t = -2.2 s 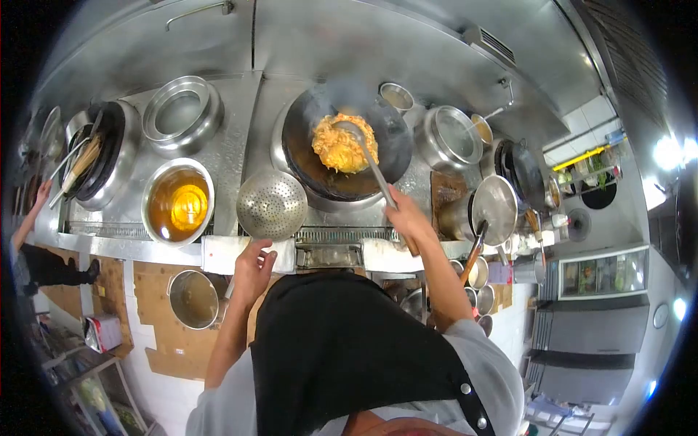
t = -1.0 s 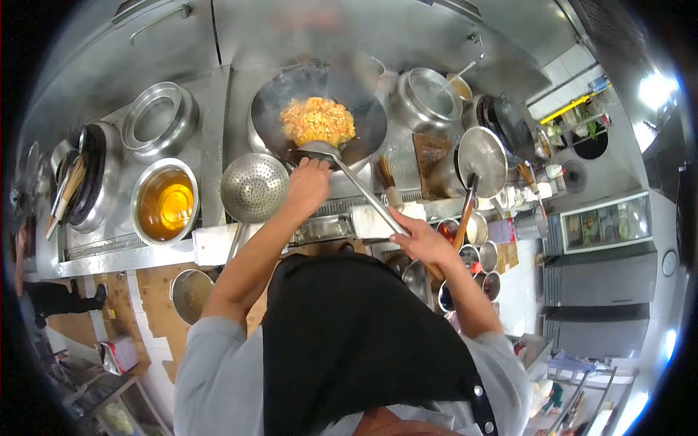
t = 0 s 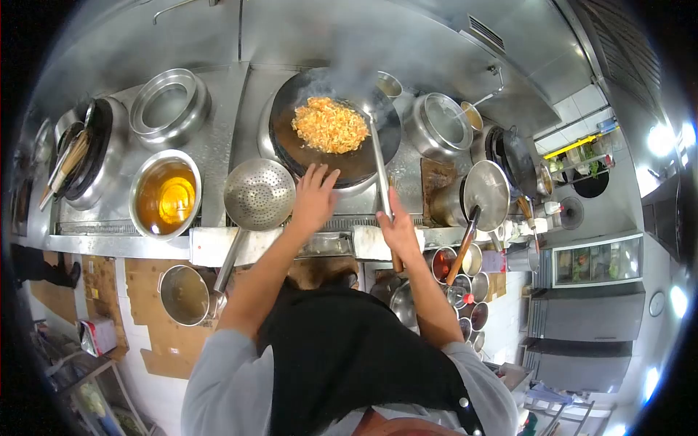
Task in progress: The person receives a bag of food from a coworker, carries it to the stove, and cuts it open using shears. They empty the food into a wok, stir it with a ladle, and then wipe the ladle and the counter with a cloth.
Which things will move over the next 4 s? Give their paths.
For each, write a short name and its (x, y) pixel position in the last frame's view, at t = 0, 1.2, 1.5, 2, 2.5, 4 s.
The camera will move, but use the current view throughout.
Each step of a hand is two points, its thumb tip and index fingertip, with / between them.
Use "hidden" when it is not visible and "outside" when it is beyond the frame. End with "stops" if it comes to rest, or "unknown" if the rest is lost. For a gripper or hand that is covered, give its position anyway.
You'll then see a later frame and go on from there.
long steel ladle with wooden handle: (381, 172) (411, 167) (405, 167) (403, 146) (388, 144) (358, 161)
left hand: (338, 194)/(336, 177) (354, 249)/(347, 251) (370, 240)/(362, 242) (357, 243)/(351, 246) (350, 247)/(345, 250) (352, 263)/(349, 266)
right hand: (378, 211)/(389, 188) (416, 216)/(420, 193) (412, 215)/(415, 192) (406, 201)/(413, 173) (389, 185)/(396, 166) (373, 196)/(374, 171)

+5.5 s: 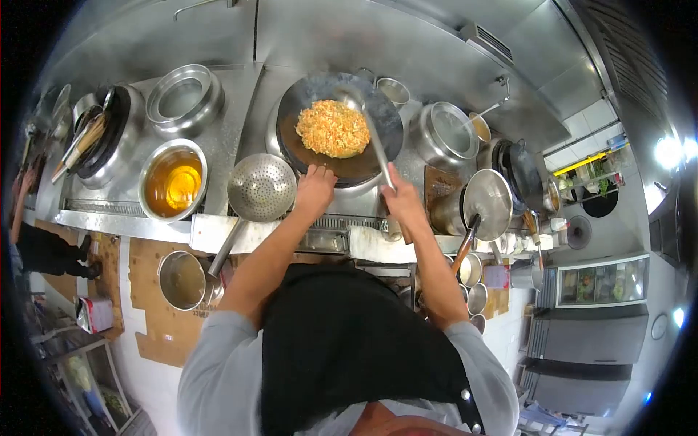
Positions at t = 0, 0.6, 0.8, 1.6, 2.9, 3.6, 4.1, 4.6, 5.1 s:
long steel ladle with wooden handle: (378, 153) (373, 148) (370, 157) (383, 134) (368, 156) (373, 149) (373, 154) (351, 147) (358, 156)
left hand: (335, 180)/(329, 179) (332, 181)/(329, 179) (333, 199)/(332, 188) (252, 290)/(246, 284) (321, 222)/(319, 212) (332, 182)/(328, 179) stops
right hand: (383, 188)/(390, 163) (381, 179)/(386, 158) (380, 182)/(385, 162) (385, 182)/(390, 157) (381, 177)/(382, 167) (383, 181)/(383, 167) (389, 181)/(391, 171) (367, 168)/(367, 155) (371, 190)/(373, 177)

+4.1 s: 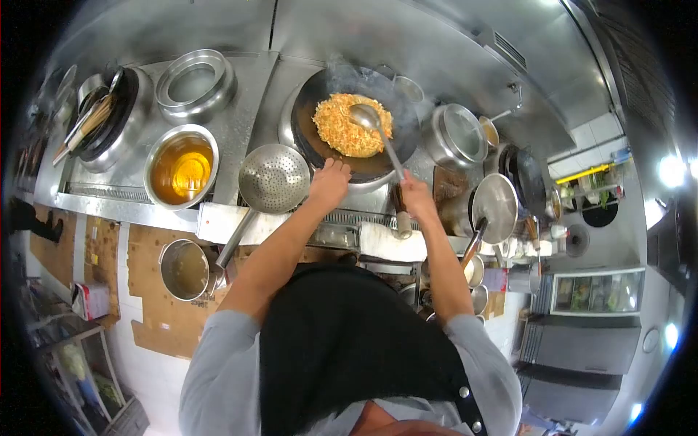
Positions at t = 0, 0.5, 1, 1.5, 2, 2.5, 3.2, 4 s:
long steel ladle with wooden handle: (390, 153) (370, 144) (377, 154) (399, 154) (392, 156) (387, 201) (414, 185) (365, 163)
left hand: (348, 177)/(344, 174) (347, 177)/(343, 174) (348, 178)/(343, 175) (347, 176)/(342, 174) (345, 177)/(341, 174) (353, 183)/(347, 179) (350, 183)/(345, 179) (264, 290)/(257, 273)
right hand: (405, 180)/(407, 170) (384, 166)/(385, 152) (388, 188)/(391, 175) (405, 182)/(409, 170) (400, 180)/(402, 168) (401, 240)/(402, 216) (412, 218)/(418, 194) (377, 196)/(381, 179)

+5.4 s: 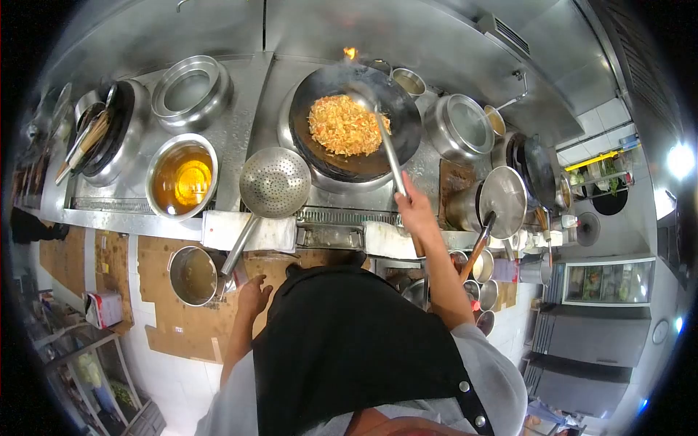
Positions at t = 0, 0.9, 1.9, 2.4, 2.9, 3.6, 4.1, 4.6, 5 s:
long steel ladle with wooden handle: (392, 158) (376, 137) (411, 184) (375, 178) (391, 173) (395, 166) (378, 179) hidden hidden
orange stir-fry food: (348, 125) (348, 128) (347, 144) (352, 126) (356, 131) (357, 130) (350, 128) stops
left hand: (270, 288)/(263, 277) (354, 184)/(347, 178) (350, 193)/(345, 192) (344, 208)/(344, 187) (293, 334)/(285, 330) (315, 371)/(313, 372) (305, 408)/(303, 407) outside outside
right hand: (397, 195)/(401, 176) (377, 171)/(383, 150) (416, 238)/(424, 212) (389, 209)/(394, 189) (403, 210)/(404, 188) (406, 187)/(407, 167) (385, 193)/(383, 180) (276, 340)/(274, 338) (271, 408)/(271, 405)

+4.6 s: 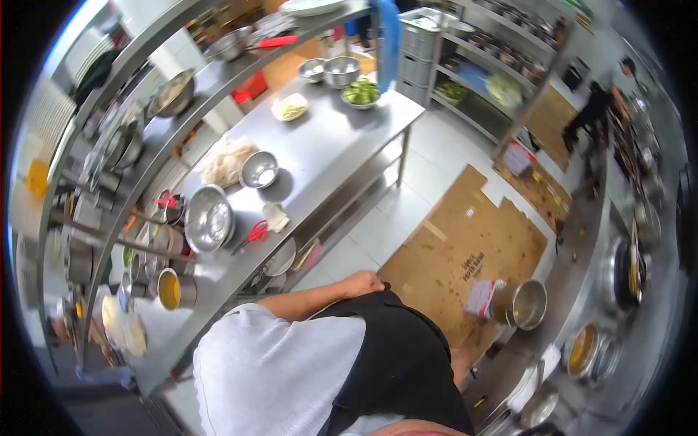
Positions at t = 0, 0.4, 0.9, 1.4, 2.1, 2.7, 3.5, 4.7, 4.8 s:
red-handled scissors: (252, 235) (252, 235) (252, 235) (256, 231) (170, 204) (172, 194) hidden hidden hidden
small white cloth: (276, 217) (276, 217) (276, 217) (276, 217) (276, 217) (290, 212) (514, 422) outside outside
left hand: (379, 287)/(374, 287) (253, 197)/(247, 191) (261, 235)/(256, 228) (257, 245)/(255, 237) (170, 207)/(167, 209) (295, 210)/(287, 211) (513, 426)/(517, 422) outside outside
right hand: (473, 353)/(472, 350) (430, 293)/(428, 292) (436, 304)/(435, 304) (439, 305)/(438, 305) (433, 307)/(434, 308) (437, 341)/(436, 340) outside outside outside

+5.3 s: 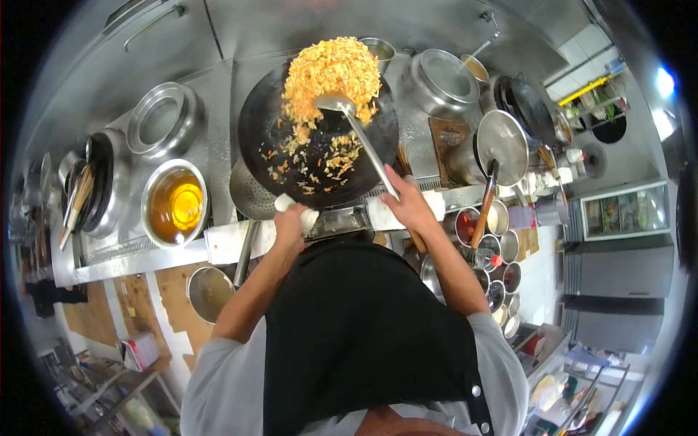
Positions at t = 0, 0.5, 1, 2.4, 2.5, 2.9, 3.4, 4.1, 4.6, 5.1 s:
long steel ladle with wooden handle: (371, 156) (384, 140) (360, 130) (346, 135) (352, 129) (362, 114) (359, 117) (361, 108) stops
black wok: (318, 136) (329, 101) stops
orange stir-fry food: (332, 82) (323, 104) stops
small white cloth: (298, 213) (306, 154) (279, 257) (260, 242) (262, 241) (262, 241) (271, 241) (267, 243) (263, 239) (265, 236)
left hand: (303, 194)/(303, 192) (308, 148)/(312, 151) (288, 261)/(278, 249) (271, 250)/(266, 238) (271, 249)/(266, 236) (275, 248)/(268, 236) (281, 249)/(271, 236) (279, 250)/(268, 240) (274, 244)/(267, 238) (276, 242)/(266, 234)
right hand: (384, 196)/(389, 166) (402, 176)/(404, 151) (366, 163)/(373, 139) (361, 165)/(364, 141) (363, 160)/(367, 137) (369, 146)/(374, 121) (367, 145)/(372, 125) (366, 135)/(373, 116) stops

